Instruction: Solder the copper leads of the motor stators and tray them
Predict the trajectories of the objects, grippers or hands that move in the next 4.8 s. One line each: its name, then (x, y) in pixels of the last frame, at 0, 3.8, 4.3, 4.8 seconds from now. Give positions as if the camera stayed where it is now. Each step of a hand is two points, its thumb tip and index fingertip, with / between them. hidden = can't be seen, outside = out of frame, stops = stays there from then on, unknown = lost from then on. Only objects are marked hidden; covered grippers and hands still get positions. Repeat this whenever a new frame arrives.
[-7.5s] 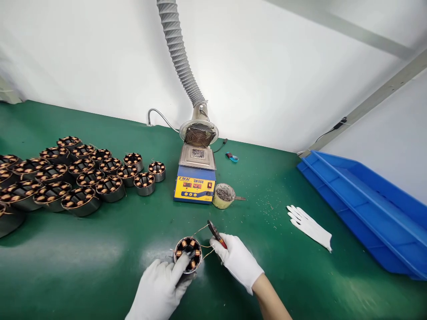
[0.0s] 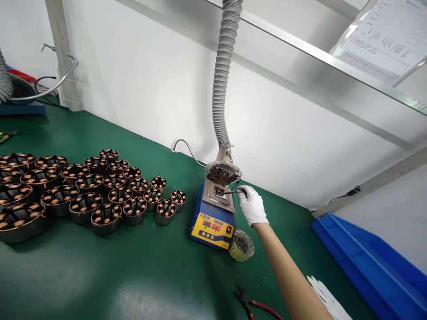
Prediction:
thin metal scraper: (232, 191) (257, 247) (260, 262) (276, 274)
yellowish cup of solder dross: (242, 245) (242, 245) (242, 245) (251, 261)
right hand: (239, 191)/(234, 190) (270, 260)/(261, 252) (276, 276)/(269, 268) (288, 279)/(278, 274)

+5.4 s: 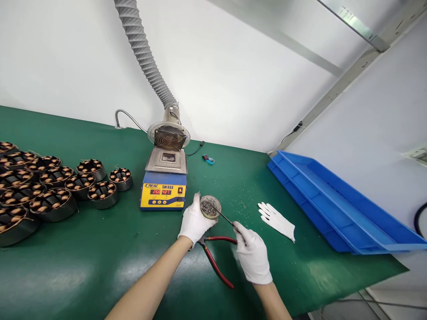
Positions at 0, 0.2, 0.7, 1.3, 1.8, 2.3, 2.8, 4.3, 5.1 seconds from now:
thin metal scraper: (225, 218) (231, 217) (221, 225) (222, 202) (222, 193) (226, 194) (214, 197) (211, 203) (211, 203)
yellowish cup of solder dross: (209, 209) (208, 209) (211, 210) (209, 209) (210, 209) (212, 210) (207, 206) (197, 207) (197, 207)
copper-wound motor stator: (103, 194) (103, 194) (103, 194) (103, 194) (103, 194) (103, 194) (103, 194) (103, 243) outside
left hand: (216, 219)/(200, 192) (214, 219)/(199, 191) (212, 215)/(204, 194) (212, 219)/(200, 191) (210, 215)/(202, 191) (205, 214)/(208, 195) (208, 215)/(196, 191) (90, 261)/(95, 250) outside
right hand: (238, 231)/(231, 225) (247, 228)/(238, 222) (232, 233)/(227, 232) (230, 203)/(225, 201) (230, 191)/(223, 190) (236, 190)/(228, 192) (221, 198)/(215, 195) unknown

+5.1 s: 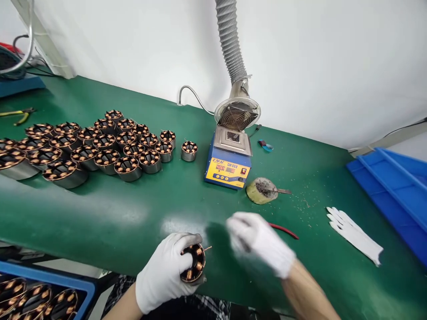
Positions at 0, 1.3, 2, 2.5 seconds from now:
red-handled cutting pliers: (270, 231) (236, 276) stops
copper-wound motor stator: (191, 264) (185, 308) (180, 281) (184, 301)
left hand: (197, 270)/(198, 259) (171, 303)/(189, 286) (186, 314)/(217, 294) (194, 301)/(205, 282)
right hand: (226, 224)/(237, 238) (237, 282)/(221, 257) unknown

